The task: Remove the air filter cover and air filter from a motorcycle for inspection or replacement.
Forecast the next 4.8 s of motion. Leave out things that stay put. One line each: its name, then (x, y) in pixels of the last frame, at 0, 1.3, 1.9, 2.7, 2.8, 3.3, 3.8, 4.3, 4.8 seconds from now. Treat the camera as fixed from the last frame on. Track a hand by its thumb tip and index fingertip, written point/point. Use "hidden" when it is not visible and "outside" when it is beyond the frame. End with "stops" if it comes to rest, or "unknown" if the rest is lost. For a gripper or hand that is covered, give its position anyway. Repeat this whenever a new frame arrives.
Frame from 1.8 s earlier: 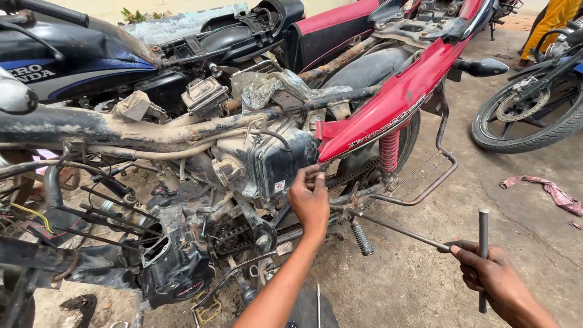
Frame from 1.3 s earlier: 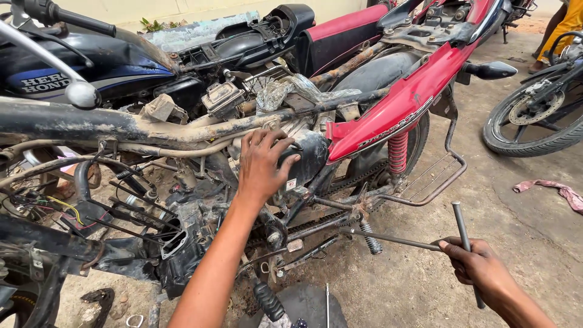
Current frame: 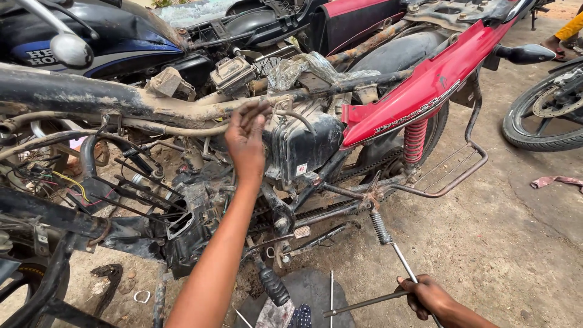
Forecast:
silver T-handle socket wrench: (375, 301) (356, 307) stops
long green-handled screwdriver: hidden outside (395, 211) (387, 199) (387, 198) (384, 199) (381, 199) (390, 193) (370, 189)
left hand: (258, 113)/(256, 103) (312, 240)/(315, 233) (369, 211)/(358, 202) (361, 197)/(350, 190) (360, 197)/(350, 189) (382, 207)/(376, 212) (379, 190)/(404, 197) (364, 171)/(386, 179) (326, 171)/(333, 174)
right hand: (400, 278)/(407, 292) outside (440, 226)/(441, 221) (430, 212)/(432, 205) (431, 212)/(432, 204) (430, 212)/(429, 217) (429, 208)/(428, 211) (424, 205)/(434, 193) (381, 196)/(386, 195)

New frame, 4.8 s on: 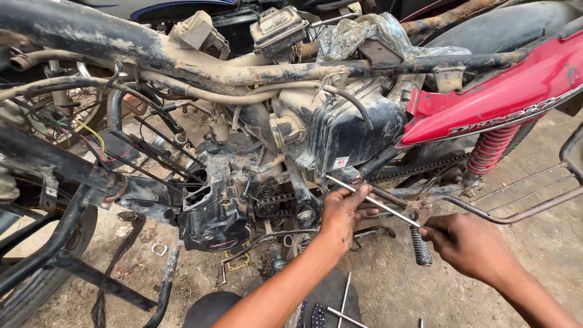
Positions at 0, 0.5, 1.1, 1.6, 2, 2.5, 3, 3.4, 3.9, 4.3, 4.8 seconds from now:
long green-handled screwdriver: (408, 220) (407, 222) (401, 228) (410, 232) (409, 223) (418, 225) (425, 238) (425, 256) (399, 320) outside (414, 243)
left hand: (359, 186)/(366, 189) (361, 189)/(360, 189) (358, 196)/(360, 187) (362, 198)/(361, 182) (364, 191)/(364, 177) (323, 167)/(329, 170) (323, 165)/(330, 165) (341, 193)/(350, 192) (290, 320)/(285, 312) (314, 298)/(319, 295) (342, 182)/(349, 180)
right hand: (421, 234)/(427, 232) (411, 231)/(422, 230) (411, 233)/(414, 225) (414, 236)/(412, 230) (404, 229)/(407, 228) (413, 230)/(415, 215) (418, 248)/(430, 237) (404, 276)/(419, 273) outside/(401, 323) outside (449, 309)/(425, 270)

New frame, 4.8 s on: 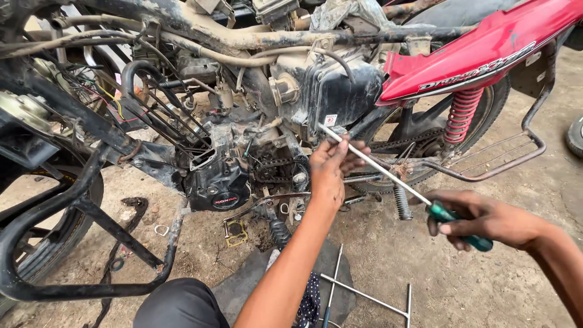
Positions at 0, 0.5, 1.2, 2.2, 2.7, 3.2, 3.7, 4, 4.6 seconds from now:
long green-handled screwdriver: (404, 186) (422, 126) (424, 113) (422, 98) (407, 108) (409, 108) (415, 118) (412, 107) (413, 105)
left hand: (344, 141)/(349, 140) (348, 87)/(351, 84) (381, 94)/(389, 94) (385, 81)/(406, 84) (368, 85)/(383, 84) (372, 92)/(378, 91) (371, 95)/(373, 85) (363, 88)/(371, 83) (366, 93)/(361, 78)
right hand: (434, 234)/(414, 210) (463, 157)/(460, 137) (469, 134)/(461, 128) (459, 126)/(479, 113) (417, 122)/(426, 119) (430, 119)/(430, 117) (409, 121)/(413, 124) (416, 114)/(424, 107) (409, 115)/(411, 114)

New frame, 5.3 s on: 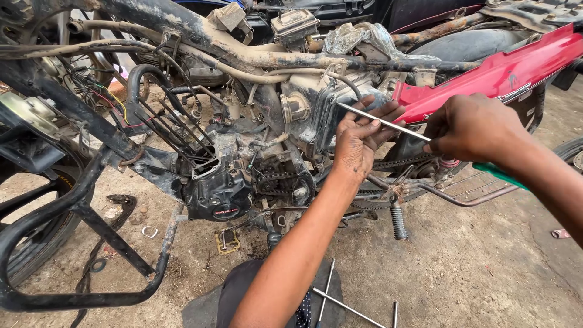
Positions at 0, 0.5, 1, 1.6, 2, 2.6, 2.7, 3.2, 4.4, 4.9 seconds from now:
long green-handled screwdriver: (432, 141) (442, 148) (426, 145) (432, 262) (430, 291) (453, 220) (446, 203) (446, 174) (439, 166) (442, 162)
left hand: (378, 120)/(373, 98) (378, 119)/(376, 106) (329, 104)/(334, 89) (353, 265)/(363, 263) (295, 286)/(296, 279) (408, 177)/(413, 176) (400, 165)/(404, 165) (397, 142)/(397, 138) (390, 138)/(391, 136) (394, 138)/(394, 139)
right hand: (423, 151)/(425, 144) (424, 143)/(425, 152) (414, 158)/(429, 146) (423, 263)/(437, 272) (418, 286)/(430, 294) (454, 229)/(454, 230) (463, 233)/(460, 227) (469, 193)/(472, 180) (461, 178)/(459, 176) (461, 178)/(465, 168)

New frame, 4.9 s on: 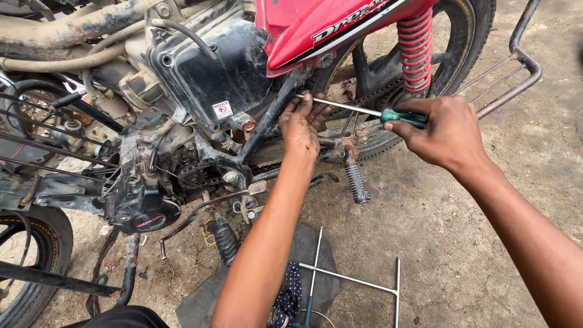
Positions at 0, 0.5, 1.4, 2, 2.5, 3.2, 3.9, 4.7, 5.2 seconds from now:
long green-handled screwdriver: (369, 111) (368, 115) (372, 113) (376, 113) (373, 115) (380, 114) (379, 127) stops
left hand: (307, 95)/(308, 95) (310, 94)/(311, 94) (326, 100)/(332, 102) (332, 94)/(337, 96) (328, 94)/(334, 97) (326, 99)/(330, 103) (331, 105)/(332, 100) (324, 100)/(321, 93) (325, 102)/(323, 97)
right hand: (391, 130)/(395, 113) (388, 128)/(396, 117) (391, 126)/(413, 117) (416, 122)/(414, 104) (397, 131)/(400, 109) (403, 127)/(415, 106) (371, 125)/(371, 115) (363, 129)/(372, 126) (366, 128)/(377, 120)

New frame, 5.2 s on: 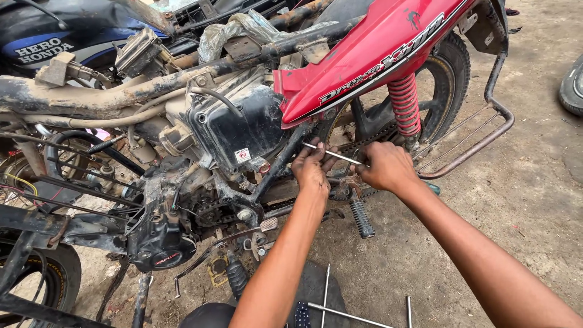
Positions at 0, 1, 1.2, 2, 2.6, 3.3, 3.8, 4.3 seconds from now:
long green-handled screwdriver: (366, 166) (368, 189) (364, 192) (377, 74) (346, 69) (340, 79) (327, 77) hidden
left hand: (321, 144)/(319, 140) (326, 162)/(327, 159) (320, 159)/(325, 159) (269, 132)/(239, 98) (266, 135)/(239, 101) (266, 136)/(238, 101) (271, 132)/(255, 109) (270, 129)/(255, 104)
right hand: (358, 167)/(367, 160) (372, 196)/(381, 196) (378, 208)/(385, 215) (412, 90)/(409, 69) (359, 81)/(367, 64) (358, 88)/(370, 72) (347, 92)/(350, 67) unknown

